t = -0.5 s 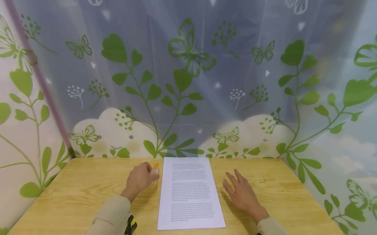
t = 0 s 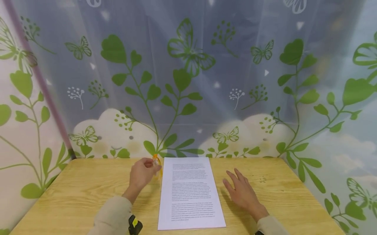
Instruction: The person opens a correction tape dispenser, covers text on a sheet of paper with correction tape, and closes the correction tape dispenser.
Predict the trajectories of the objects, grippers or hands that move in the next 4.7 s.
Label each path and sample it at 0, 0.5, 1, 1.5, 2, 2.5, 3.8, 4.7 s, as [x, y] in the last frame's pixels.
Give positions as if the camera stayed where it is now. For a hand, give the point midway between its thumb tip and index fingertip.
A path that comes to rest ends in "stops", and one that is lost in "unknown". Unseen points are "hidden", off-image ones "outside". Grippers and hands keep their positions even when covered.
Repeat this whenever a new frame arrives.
orange correction tape dispenser: [157, 164] [162, 165] [171, 168] [180, 173] [188, 176] [191, 178] [196, 176] [196, 179]
left hand: [159, 162] [162, 159] [168, 164] [175, 169] [184, 172] [189, 173] [186, 174] [192, 184]
right hand: [223, 172] [221, 170] [214, 170] [205, 168] [196, 167] [195, 166] [202, 168] [203, 169]

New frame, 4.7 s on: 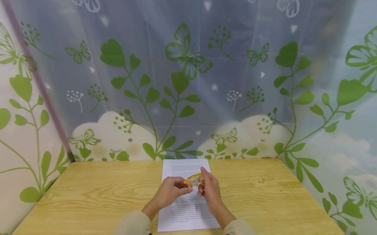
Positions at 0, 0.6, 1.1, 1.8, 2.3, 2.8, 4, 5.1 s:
orange correction tape dispenser: [195, 180] [208, 180] [209, 182] [188, 174] [185, 177] [184, 177] [182, 176] [187, 175]
left hand: [191, 185] [167, 174] [170, 178] [168, 178] [169, 179] [169, 181] stops
right hand: [201, 170] [211, 170] [212, 172] [185, 168] [182, 171] [180, 172] [179, 173] [183, 173]

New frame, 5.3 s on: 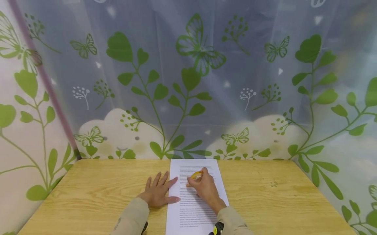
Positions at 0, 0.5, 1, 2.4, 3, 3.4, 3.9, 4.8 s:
orange correction tape dispenser: [196, 176] [200, 176] [202, 176] [217, 176] [224, 176] [226, 177] [232, 176] [210, 175]
right hand: [193, 173] [196, 173] [199, 173] [212, 173] [219, 174] [221, 172] [232, 169] [206, 168]

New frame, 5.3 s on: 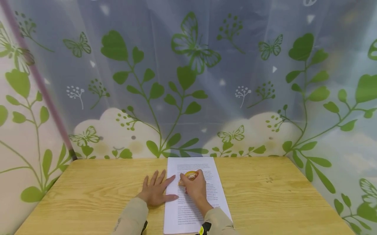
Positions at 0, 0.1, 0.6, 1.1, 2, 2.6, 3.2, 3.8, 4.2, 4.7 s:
orange correction tape dispenser: [190, 176] [190, 176] [188, 176] [189, 176] [199, 175] [205, 175] [214, 175] [220, 175] stops
right hand: [186, 171] [186, 171] [185, 172] [186, 173] [195, 171] [201, 172] [209, 172] [214, 171] stops

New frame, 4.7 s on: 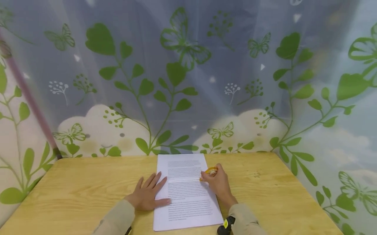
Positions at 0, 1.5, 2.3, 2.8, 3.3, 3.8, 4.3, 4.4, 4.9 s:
orange correction tape dispenser: [210, 172] [214, 170] [180, 175] [178, 174] [180, 174] [186, 174] [190, 173] [190, 174] [198, 173]
right hand: [205, 169] [211, 163] [177, 169] [175, 170] [178, 170] [183, 171] [186, 170] [187, 170] [194, 170]

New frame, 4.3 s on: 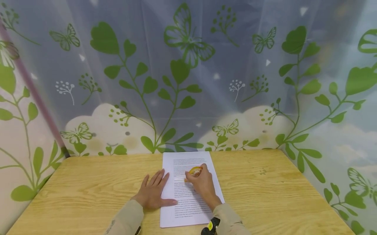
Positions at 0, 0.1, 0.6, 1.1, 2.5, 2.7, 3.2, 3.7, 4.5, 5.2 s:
orange correction tape dispenser: [195, 171] [196, 171] [204, 171] [211, 171] [220, 170] [223, 171] [214, 170] [187, 172] [185, 171] [190, 171]
right hand: [191, 168] [192, 168] [199, 168] [206, 167] [215, 166] [219, 164] [210, 165] [184, 167] [182, 169] [187, 167]

